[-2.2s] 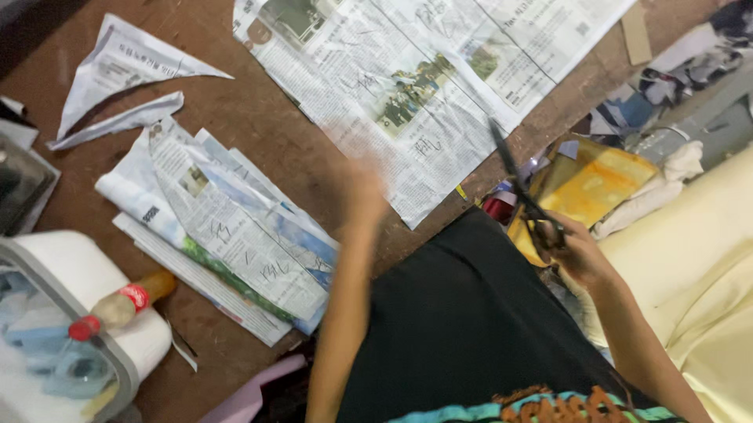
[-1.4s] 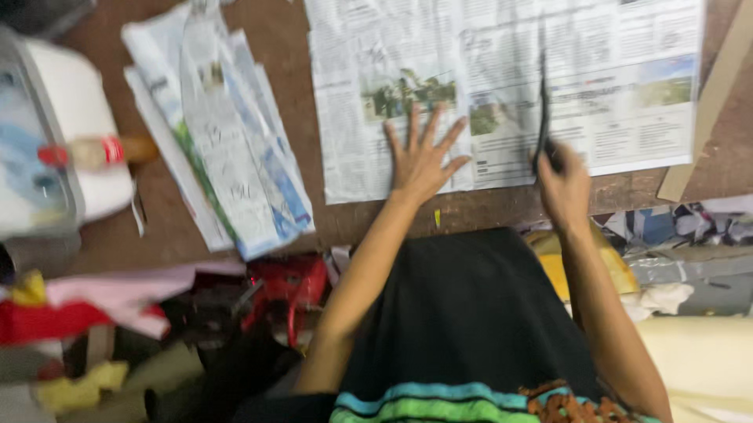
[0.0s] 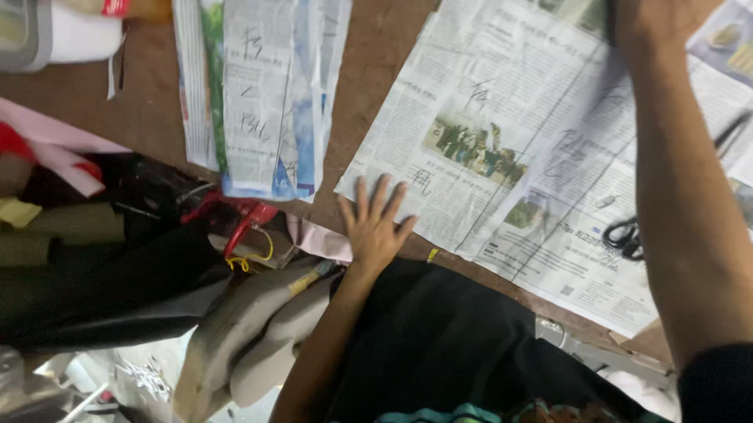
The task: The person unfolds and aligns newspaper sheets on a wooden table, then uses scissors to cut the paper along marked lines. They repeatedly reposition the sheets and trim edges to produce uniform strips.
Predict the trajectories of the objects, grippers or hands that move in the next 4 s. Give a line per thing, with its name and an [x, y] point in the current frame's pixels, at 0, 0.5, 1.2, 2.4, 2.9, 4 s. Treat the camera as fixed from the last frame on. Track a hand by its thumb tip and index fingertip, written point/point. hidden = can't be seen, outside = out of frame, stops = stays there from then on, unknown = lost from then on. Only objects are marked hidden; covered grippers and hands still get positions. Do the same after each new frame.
curved newspaper pattern piece: [259, 82] [259, 82] [259, 82] [259, 82] [301, 87] [342, 103]
left hand: [418, 218]/[404, 184] [405, 224]/[382, 190] [379, 227]/[356, 196] [259, 85]/[227, 36] [304, 89]/[321, 56] [347, 138]/[374, 66]

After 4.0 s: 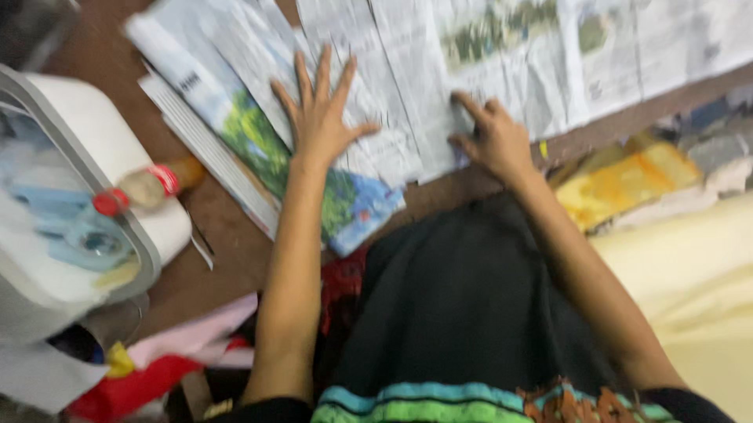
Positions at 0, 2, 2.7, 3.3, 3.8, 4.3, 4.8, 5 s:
curved newspaper pattern piece: [359, 76] hidden [364, 55] [368, 74] [362, 73] [362, 83] [363, 60] [363, 60]
right hand: [453, 141]/[457, 92] [424, 192]/[414, 156] [527, 107]/[556, 67] [529, 115]/[553, 74] [530, 114]/[553, 74] [539, 113]/[562, 76] [558, 133]/[570, 116] [611, 121]/[621, 102]

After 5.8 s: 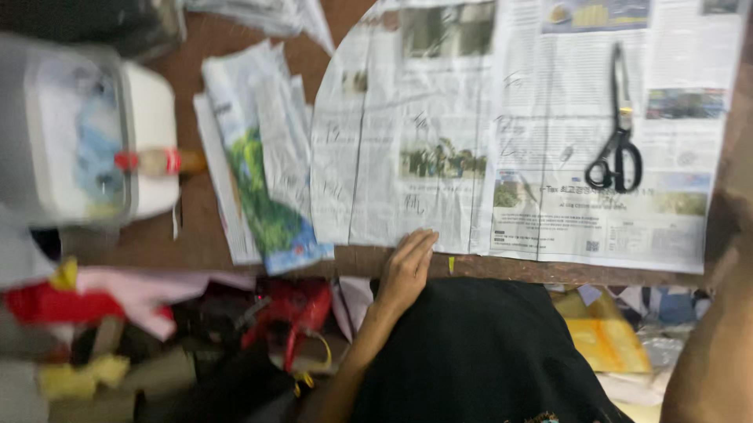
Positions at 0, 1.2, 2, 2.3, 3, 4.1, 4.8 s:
brown cardboard strip ruler: hidden [330, 148] [346, 174] [352, 173] [349, 160] [351, 176] [355, 162]
left hand: [427, 251]/[433, 235] [323, 112]/[338, 88] [359, 149]/[357, 107] [358, 152]/[353, 109] [363, 150]/[358, 100] unknown

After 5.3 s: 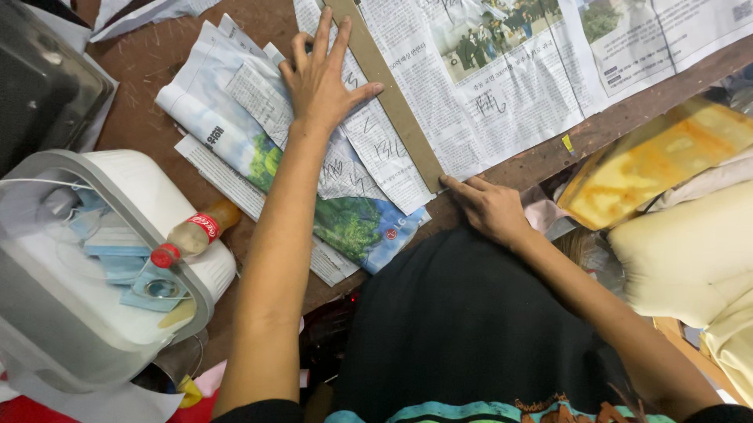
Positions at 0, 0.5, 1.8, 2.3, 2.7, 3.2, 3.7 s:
brown cardboard strip ruler: [384, 85] [368, 58] [321, 31] [353, 74] [359, 75] [358, 27] [367, 48]
left hand: [377, 95]/[346, 23] [380, 92]/[347, 20] [359, 58]/outside [350, 97]/[324, 28] [368, 92]/[339, 19] [383, 86]/[345, 5] [385, 95]/[343, 10]
right hand: [461, 201]/[445, 176] [485, 169]/[482, 149] outside unknown

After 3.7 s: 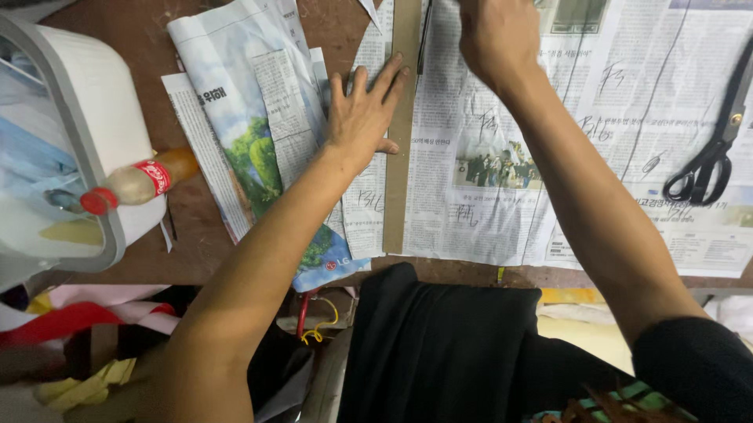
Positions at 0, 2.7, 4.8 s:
brown cardboard strip ruler: [401, 112] hidden [401, 153]
black pencil: hidden [428, 222] [429, 120]

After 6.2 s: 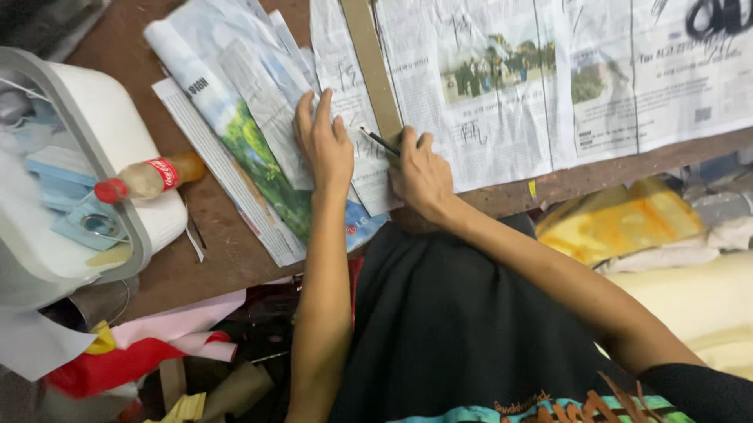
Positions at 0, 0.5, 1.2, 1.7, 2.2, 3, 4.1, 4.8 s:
black tailor scissors: [724, 9] [724, 9] [724, 9] [724, 9] [724, 9] outside [418, 108] [382, 53]
brown cardboard strip ruler: [373, 71] [381, 84] [581, 62] [586, 6] stops
black pencil: [384, 143] [435, 136] [610, 102] [708, 49] outside outside hidden hidden
left hand: [340, 121]/[329, 91] [332, 124]/[322, 97] [374, 137]/[354, 86] [465, 108]/[461, 73] [582, 70]/[595, 32] [448, 191]/[440, 162] [352, 7]/outside [354, 20]/outside
right hand: [394, 168]/[408, 136] [426, 145]/[435, 139] [585, 111]/[604, 95] [679, 61]/[692, 47] outside [713, 3]/outside [450, 145]/[437, 145] [404, 98]/[392, 103]

